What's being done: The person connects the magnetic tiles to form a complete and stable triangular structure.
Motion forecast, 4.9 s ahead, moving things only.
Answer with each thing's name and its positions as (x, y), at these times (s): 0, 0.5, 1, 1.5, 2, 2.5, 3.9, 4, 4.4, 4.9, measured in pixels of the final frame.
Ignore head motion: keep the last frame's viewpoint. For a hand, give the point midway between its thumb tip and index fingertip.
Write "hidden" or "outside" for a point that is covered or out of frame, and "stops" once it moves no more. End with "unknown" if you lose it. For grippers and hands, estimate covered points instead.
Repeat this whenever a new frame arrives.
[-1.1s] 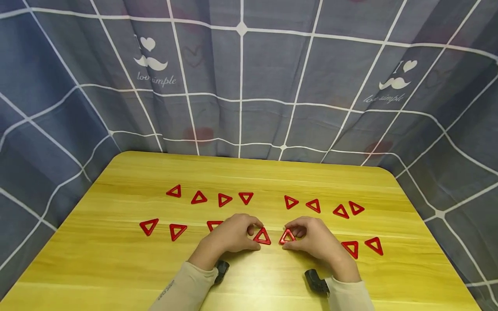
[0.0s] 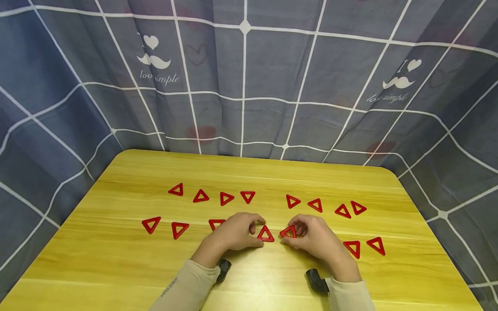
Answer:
red triangular magnetic tile: (289, 232) (288, 228) (283, 228) (274, 229) stops
red triangular magnetic tile: (216, 224) (216, 224) (216, 224) (216, 224) (216, 224) (216, 224) (232, 226) (234, 226) (247, 225) (259, 230)
left hand: (263, 237) (262, 237) (262, 237) (264, 237) (265, 237) (233, 228) (235, 231) (238, 230) (250, 229) (261, 236)
right hand: (284, 237) (281, 230) (278, 231) (271, 234) (269, 237) stops

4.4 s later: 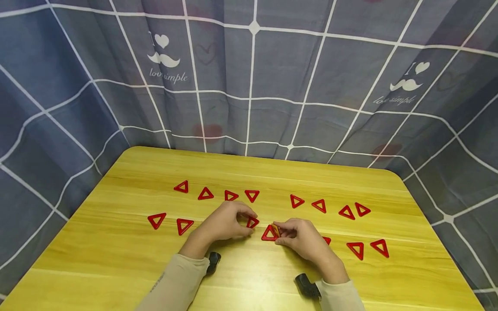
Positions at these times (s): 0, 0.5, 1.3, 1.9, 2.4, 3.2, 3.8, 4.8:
red triangular magnetic tile: (252, 223) (264, 228) (266, 231) stops
red triangular magnetic tile: (326, 240) (326, 240) (326, 240) (326, 240) (326, 240) (326, 240) (323, 242) (304, 230)
left hand: (254, 228) (265, 234) (267, 236) (266, 237) (267, 238) (270, 238) (268, 238) (265, 238)
right hand: (272, 235) (273, 236) (271, 238) (273, 235) (272, 235) (304, 229) (316, 246) (299, 235)

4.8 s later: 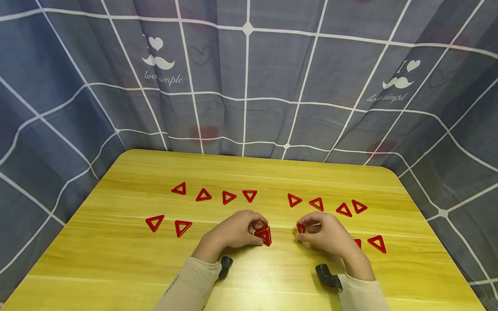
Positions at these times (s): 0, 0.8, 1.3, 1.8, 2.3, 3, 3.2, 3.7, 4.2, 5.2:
red triangular magnetic tile: (263, 236) (263, 236) (264, 237) (264, 235) (267, 236) (280, 233) (285, 232) (293, 231) stops
red triangular magnetic tile: (266, 233) (266, 233) (265, 233) (265, 232) (268, 233) (281, 230) (286, 229) (293, 228) stops
red triangular magnetic tile: (262, 232) (262, 233) (262, 233) (263, 232) (265, 234) (278, 231) (283, 230) (291, 229) stops
red triangular magnetic tile: (301, 228) (276, 231) (270, 231) (268, 232) (270, 233) (284, 230) (289, 230) (296, 228) stops
red triangular magnetic tile: (182, 227) (182, 227) (182, 227) (182, 227) (182, 227) (182, 227) (182, 227) (181, 228) (182, 228) (237, 229)
left hand: (264, 237) (264, 237) (263, 237) (262, 240) (261, 237) (218, 223) (203, 226) (181, 230) (181, 233) (234, 231)
right hand: (297, 233) (272, 237) (268, 237) (266, 237) (268, 237) (280, 233) (285, 232) (293, 230) stops

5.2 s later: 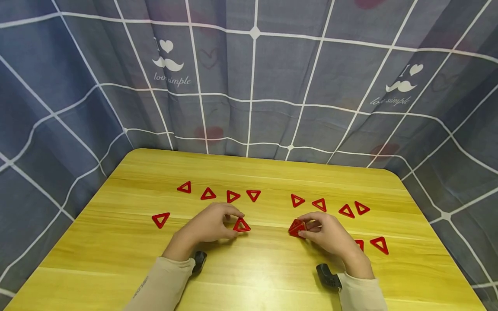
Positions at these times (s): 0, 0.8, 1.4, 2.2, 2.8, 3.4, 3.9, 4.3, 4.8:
red triangular magnetic tile: (241, 226) (256, 234) stops
red triangular magnetic tile: (360, 244) (360, 244) (360, 244) (355, 244) (352, 242) (337, 221) (313, 217) (294, 221) (272, 232)
left hand: (239, 229) (255, 236) stops
right hand: (297, 229) (317, 224) (348, 246) (350, 250) (348, 248) (333, 224) (310, 217) (291, 223) (268, 234)

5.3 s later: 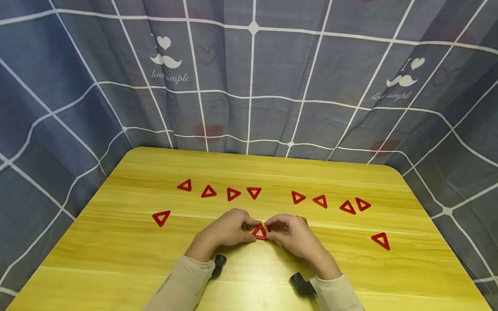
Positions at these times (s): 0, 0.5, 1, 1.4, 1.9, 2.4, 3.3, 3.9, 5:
red triangular magnetic tile: (161, 218) (161, 218) (161, 218) (161, 218) (161, 218) (161, 218) (181, 209) (241, 212) (256, 226)
left hand: (257, 234) (257, 235) (257, 236) (251, 233) (212, 215) (170, 216) (180, 212) (240, 217) (256, 232)

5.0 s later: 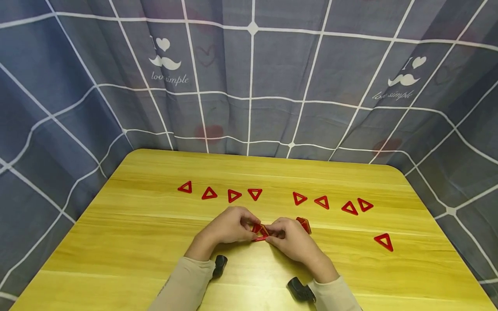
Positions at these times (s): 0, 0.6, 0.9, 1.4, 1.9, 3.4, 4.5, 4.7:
red triangular magnetic tile: (384, 241) (384, 241) (384, 241) (384, 241) (384, 241) (384, 240) (367, 221) (357, 216)
right hand: (263, 237) (262, 238) (262, 237) (264, 234) (270, 230) (380, 242) (364, 225) (353, 219)

